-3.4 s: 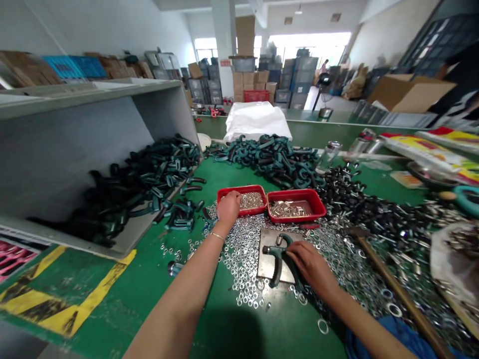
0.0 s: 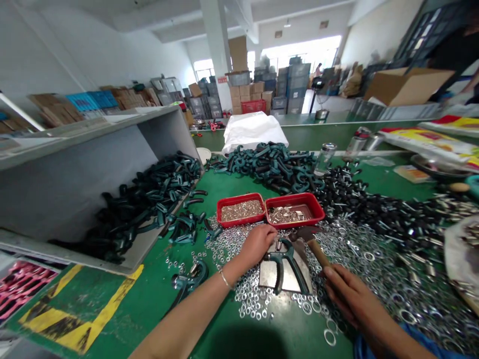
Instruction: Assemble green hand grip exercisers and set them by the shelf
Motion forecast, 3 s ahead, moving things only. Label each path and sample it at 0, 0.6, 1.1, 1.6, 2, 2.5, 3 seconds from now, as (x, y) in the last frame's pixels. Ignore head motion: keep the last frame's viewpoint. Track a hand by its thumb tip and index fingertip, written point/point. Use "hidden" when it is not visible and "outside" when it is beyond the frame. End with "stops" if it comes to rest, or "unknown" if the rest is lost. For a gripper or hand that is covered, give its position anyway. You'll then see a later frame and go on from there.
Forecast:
green hand grip exerciser: (285, 259) (282, 262) (286, 261) (287, 262) (283, 262) (254, 275) (188, 284)
wooden-handled claw hammer: (322, 259) (387, 304) (332, 274) (306, 248) (304, 243) hidden hidden
left hand: (273, 230)/(275, 233) (278, 237)/(279, 240) (282, 242)/(282, 242) (281, 260)/(275, 253) (279, 260)/(269, 251) (238, 285)/(235, 285) (171, 249)/(182, 243)
right hand: (323, 270)/(325, 283) (384, 315)/(368, 317) (335, 292)/(336, 309) (315, 257)/(318, 264) (317, 257)/(321, 269) unknown

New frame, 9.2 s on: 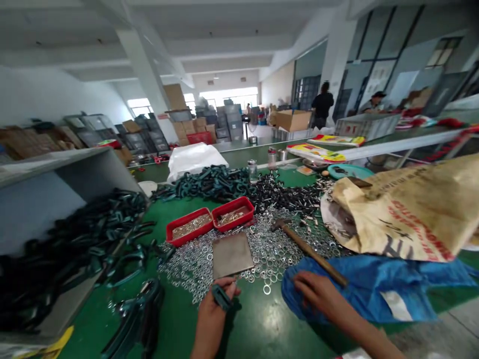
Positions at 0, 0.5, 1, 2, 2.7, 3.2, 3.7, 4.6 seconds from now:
partly assembled green hand grip: (222, 298) (217, 296) (213, 256) (213, 257) (214, 259) (216, 252) (200, 265) (198, 248)
small metal washer: hidden hidden (242, 231) (224, 248) (231, 241) (226, 244) hidden hidden
left hand: (236, 286)/(235, 282) (229, 283)/(232, 287) (222, 246)/(224, 247) (221, 248)/(223, 250) (218, 257)/(218, 253) (221, 256)/(220, 248) (193, 251)/(201, 258) (195, 240)/(199, 242)
right hand: (296, 285)/(293, 291) (260, 233)/(258, 235) (242, 234)/(243, 235) (226, 243)/(227, 247) (228, 243)/(230, 244) (219, 244)/(225, 243) (203, 247)/(204, 249) (214, 237)/(214, 239)

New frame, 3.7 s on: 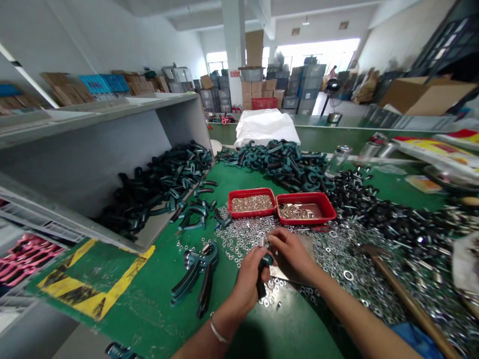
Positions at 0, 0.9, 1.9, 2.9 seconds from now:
partly assembled green hand grip: (266, 262) (267, 242) (292, 264) (289, 257)
left hand: (266, 247)/(270, 256) (267, 231)/(268, 234) (289, 250)/(285, 250) (288, 237)/(288, 243)
right hand: (270, 240)/(269, 242) (279, 231)/(278, 234) (296, 264)/(291, 264) (407, 244)/(401, 241)

